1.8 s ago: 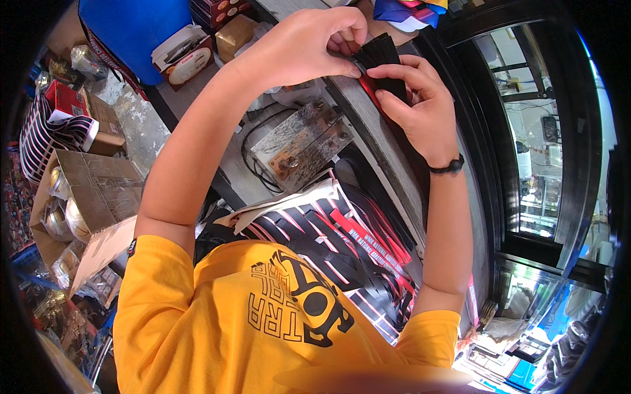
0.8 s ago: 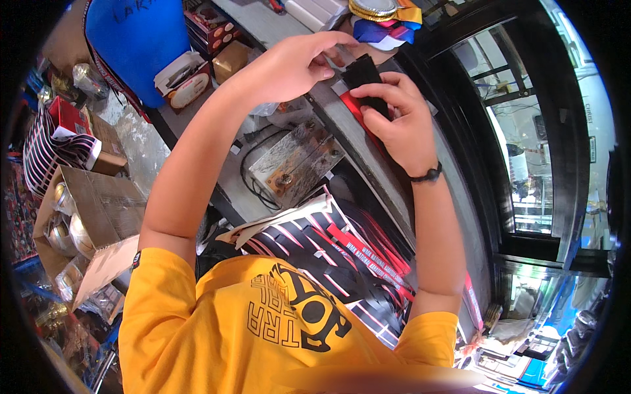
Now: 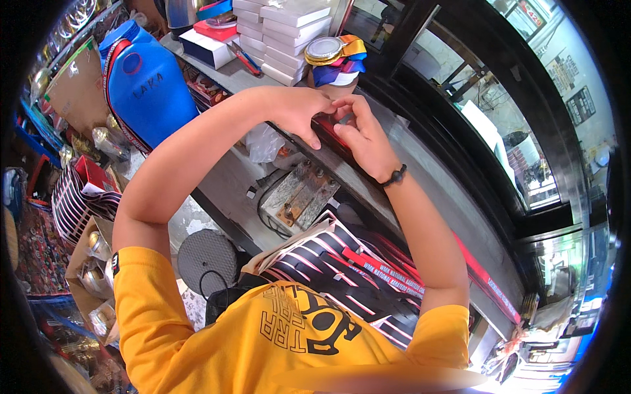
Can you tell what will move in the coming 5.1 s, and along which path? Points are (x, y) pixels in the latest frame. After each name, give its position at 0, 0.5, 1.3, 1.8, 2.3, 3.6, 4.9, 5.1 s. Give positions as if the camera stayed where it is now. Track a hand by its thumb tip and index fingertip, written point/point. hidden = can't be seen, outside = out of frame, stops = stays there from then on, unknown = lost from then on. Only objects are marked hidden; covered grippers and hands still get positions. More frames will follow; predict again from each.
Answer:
stack of red printed ribbons: (404, 205) (401, 193) (434, 219) (452, 232) (447, 226) stops
red printed medal ribbon: hidden hidden hidden hidden hidden (419, 332) (453, 324) (451, 320)
left hand: (309, 147)/(329, 118) (308, 142)/(323, 127) (312, 136)/(335, 122) (314, 130)/(339, 116) (317, 256)/(351, 223) (421, 331)/(426, 305) (333, 231)/(359, 212) (327, 224)/(353, 208)
right hand: (337, 132)/(335, 105) (348, 119)/(349, 101) (409, 210)/(413, 179) (411, 206)/(413, 172) (393, 295)/(398, 290) (446, 320)/(448, 316) (501, 361)/(508, 358) (500, 357)/(508, 355)

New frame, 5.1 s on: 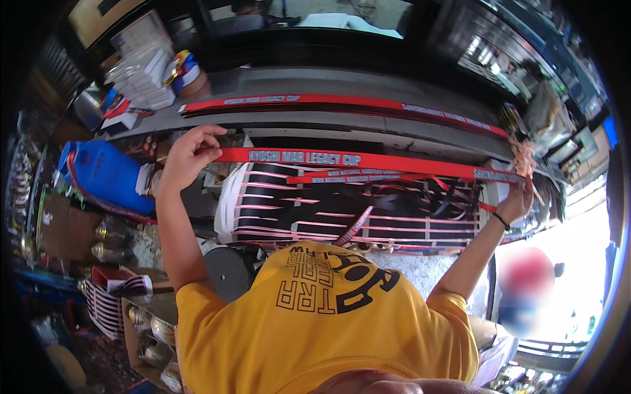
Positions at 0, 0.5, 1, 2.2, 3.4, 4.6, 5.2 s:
red printed medal ribbon: (394, 163) (385, 150) (383, 115) (361, 91) (355, 108) (356, 110) (351, 107)
left hand: (216, 153)/(221, 132) (192, 151)/(201, 128) (179, 119)/(171, 98) (168, 97)/(163, 86) (183, 112)/(178, 96) (168, 119)/(166, 104) (160, 113)/(160, 105)
right hand: (520, 183)/(527, 175) (519, 173)/(524, 165) (535, 149)/(536, 139) (530, 132)/(531, 129) (516, 129)/(517, 127) (504, 132)/(507, 132) (502, 128)/(513, 118)

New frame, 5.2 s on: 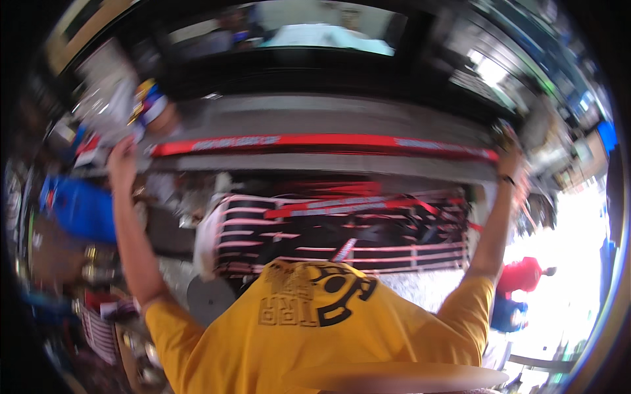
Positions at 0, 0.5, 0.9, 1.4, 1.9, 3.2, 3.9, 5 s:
left hand: (131, 147)/(131, 138) (156, 154)/(155, 134) (156, 157)/(158, 138) (153, 154)/(156, 137) (154, 156)/(158, 138) (242, 149)/(254, 119) (187, 154)/(196, 118) (164, 157)/(169, 140)
right hand: (496, 147)/(508, 136) (404, 147)/(402, 131) (399, 150)/(395, 138) (401, 146)/(398, 134) (396, 149)/(394, 136) (356, 152)/(342, 129) stops

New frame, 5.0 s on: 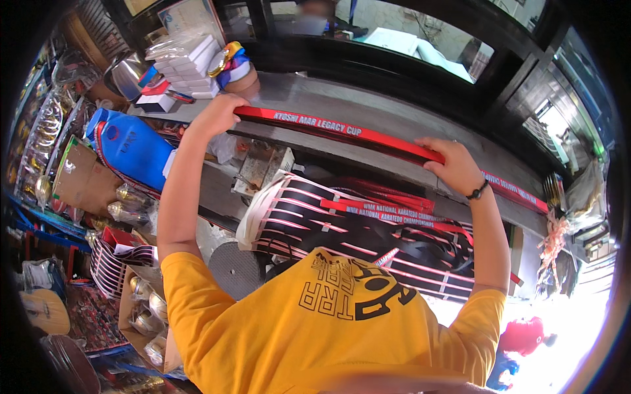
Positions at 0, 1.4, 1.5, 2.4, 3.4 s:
red printed medal ribbon: (389, 218) (381, 236) (386, 241) (433, 179) (421, 157)
left hand: (236, 119)/(245, 104) (384, 244)/(385, 220) (385, 244)/(391, 226) (222, 168)/(224, 165) (213, 124)/(218, 121)
right hand: (428, 165)/(419, 141) (373, 209)/(372, 199) (381, 208)/(382, 196) (580, 202)/(588, 195) (568, 208)/(577, 208)

